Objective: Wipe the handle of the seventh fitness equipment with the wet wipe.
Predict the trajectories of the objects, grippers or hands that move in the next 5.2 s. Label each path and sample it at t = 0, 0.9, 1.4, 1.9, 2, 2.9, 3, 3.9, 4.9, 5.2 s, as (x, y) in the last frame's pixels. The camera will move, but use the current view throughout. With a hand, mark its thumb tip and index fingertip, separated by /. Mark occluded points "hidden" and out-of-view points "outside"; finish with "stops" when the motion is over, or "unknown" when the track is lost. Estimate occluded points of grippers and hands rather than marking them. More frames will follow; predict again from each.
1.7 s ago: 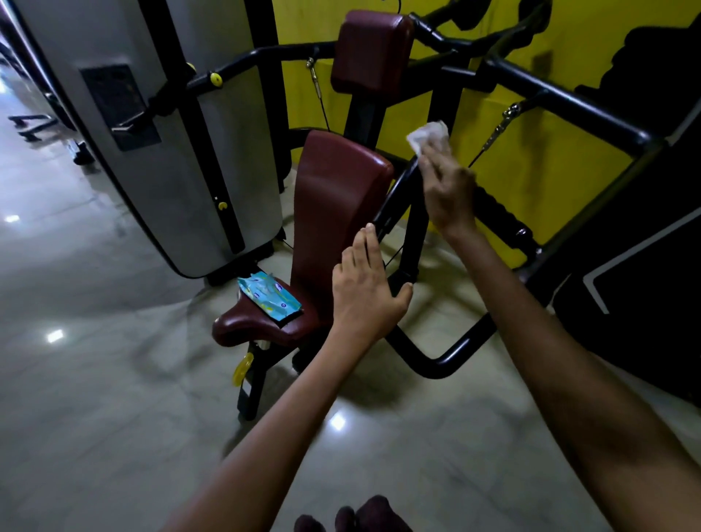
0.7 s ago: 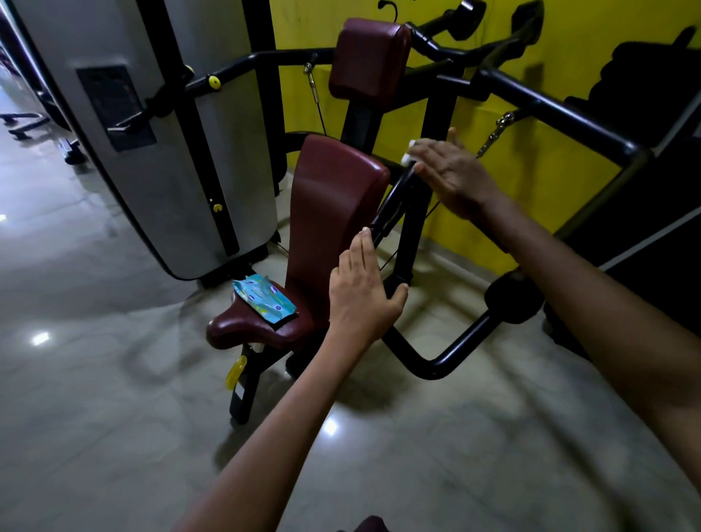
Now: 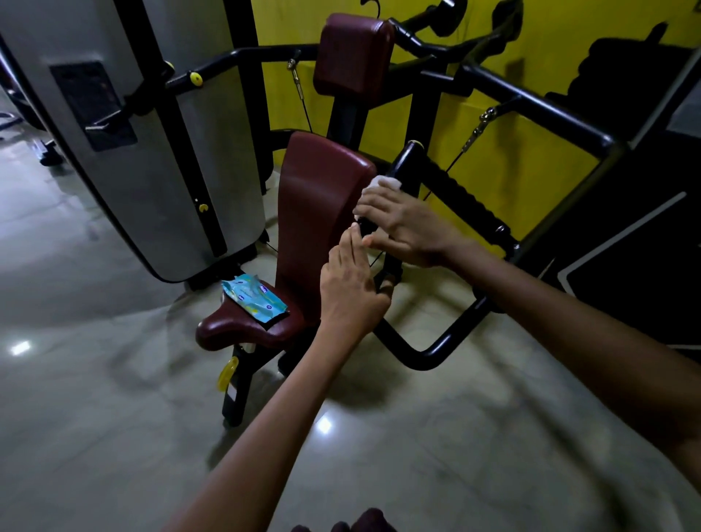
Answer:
white wet wipe: (382, 184) (397, 154) (399, 143) (421, 169) (413, 185) (418, 170) (403, 189) (384, 195) (391, 166) (379, 196)
left hand: (391, 272)/(352, 224) (380, 272)/(344, 238) (380, 274)/(345, 234) stops
right hand: (358, 231)/(361, 214) (378, 182)/(385, 162) (414, 130)/(394, 151) (439, 142)/(407, 170) (444, 145)/(404, 180) (450, 135)/(397, 178) (426, 147)/(383, 195) (384, 197)/(392, 199) (402, 160)/(409, 153) (383, 198)/(394, 195)

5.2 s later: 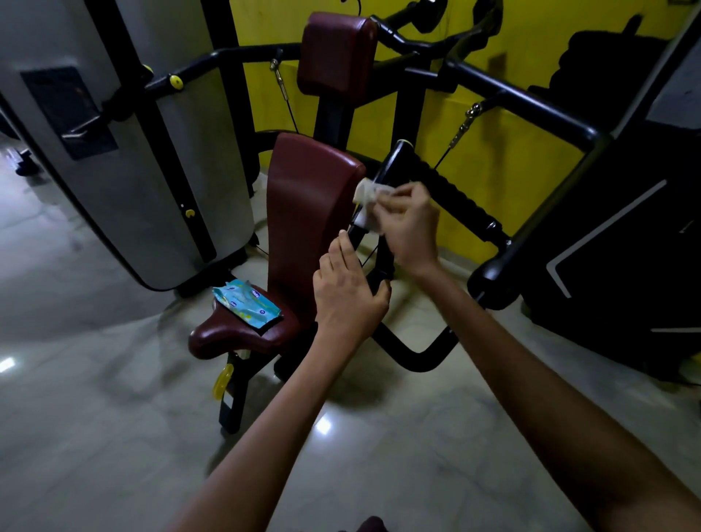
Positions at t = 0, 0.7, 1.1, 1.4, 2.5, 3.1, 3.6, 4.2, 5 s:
white wet wipe: (370, 197) (385, 177) (381, 151) (398, 137) (362, 186) (376, 160) (366, 213) (396, 194) (428, 187)
left hand: (385, 280)/(337, 234) (386, 278)/(337, 232) (385, 280)/(337, 234) (386, 275)/(338, 230) (386, 274)/(337, 227) (384, 273)/(337, 227) (370, 284)/(330, 243) (382, 280)/(333, 228) (386, 279)/(335, 233)
right hand: (374, 199)/(385, 196) (394, 180)/(398, 164) (393, 140)/(393, 148) (408, 139)/(402, 152) (379, 180)/(373, 173) (382, 168)/(383, 156) (371, 222)/(378, 203) (430, 165)/(375, 181) (403, 149)/(399, 144)

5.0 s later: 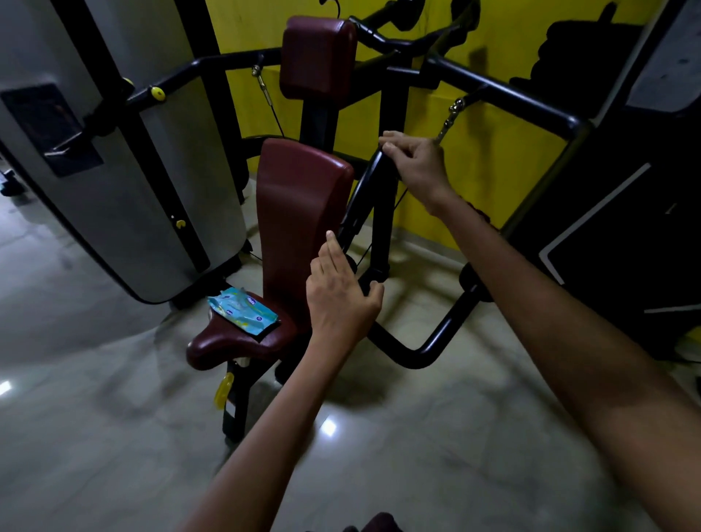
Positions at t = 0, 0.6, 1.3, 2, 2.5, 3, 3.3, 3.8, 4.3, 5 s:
white wet wipe: (415, 184) (439, 177) (448, 194) (470, 205) (463, 208) (458, 207) (465, 210) (451, 201) (441, 194) (404, 169)
left hand: (378, 278)/(325, 235) (378, 276)/(328, 227) (429, 226)/(415, 166) (420, 222)/(427, 163) (428, 219)/(422, 177) (438, 202)/(435, 156) (402, 186)/(407, 132) (372, 194)/(393, 151) (376, 214)/(370, 167) (390, 227)/(369, 169)
right hand: (388, 148)/(383, 143) (440, 166)/(437, 150) (448, 204)/(445, 185) (469, 225)/(458, 204) (461, 209)/(461, 190) (459, 206)/(462, 193) (461, 215)/(465, 195) (449, 209)/(452, 188) (439, 193)/(443, 182) (402, 172)/(404, 154)

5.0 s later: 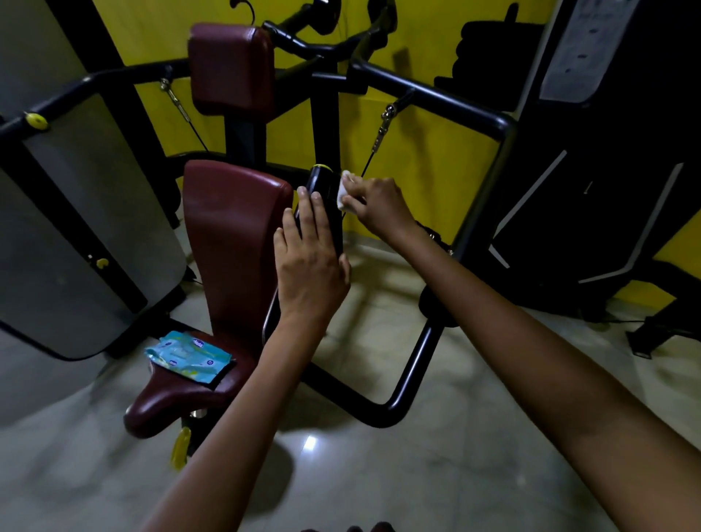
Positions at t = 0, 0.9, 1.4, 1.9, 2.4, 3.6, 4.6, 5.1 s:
white wet wipe: (344, 191) (347, 192) (335, 184) (330, 181) hidden (385, 213) (409, 234) (420, 238)
right hand: (342, 195)/(342, 175) (349, 193)/(348, 189) (338, 187)/(334, 170) (328, 173)/(312, 172) (324, 175)/(308, 175) (384, 209)/(398, 231) (411, 231)/(411, 236) (411, 242)/(420, 234)

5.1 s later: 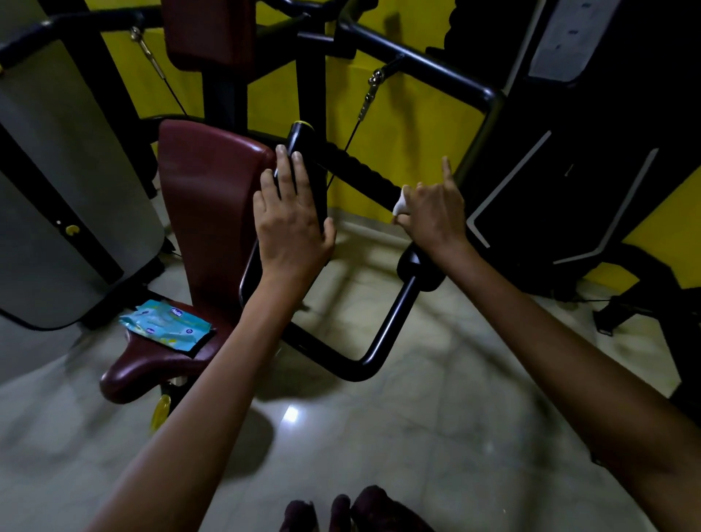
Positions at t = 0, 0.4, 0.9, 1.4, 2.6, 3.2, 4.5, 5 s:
white wet wipe: (401, 204) (401, 201) (401, 201) (372, 182) (379, 169) (333, 145) (392, 203) (401, 204)
right hand: (392, 208)/(401, 200) (396, 208)/(400, 196) (397, 205)/(407, 195) (374, 184)/(377, 174) (354, 152)/(359, 177) (337, 104)/(337, 152) (383, 147)/(396, 200) (396, 199)/(402, 185)

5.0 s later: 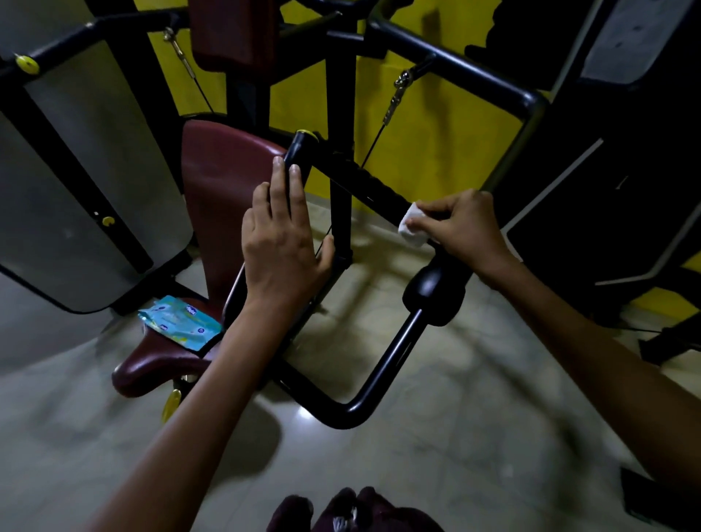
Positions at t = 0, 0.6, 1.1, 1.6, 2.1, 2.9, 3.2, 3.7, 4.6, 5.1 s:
white wet wipe: (414, 223) (403, 213) (373, 193) (357, 172) (374, 187) (401, 211) (400, 206) (397, 207) (390, 200) (386, 205)
right hand: (408, 217)/(417, 202) (399, 204)/(404, 196) (378, 206)/(371, 177) (378, 209)/(357, 196) (367, 222)/(384, 210) (428, 240)/(394, 227) (401, 214)/(389, 182) (400, 215)/(396, 174) (385, 202)/(388, 202) (384, 210)/(396, 188)

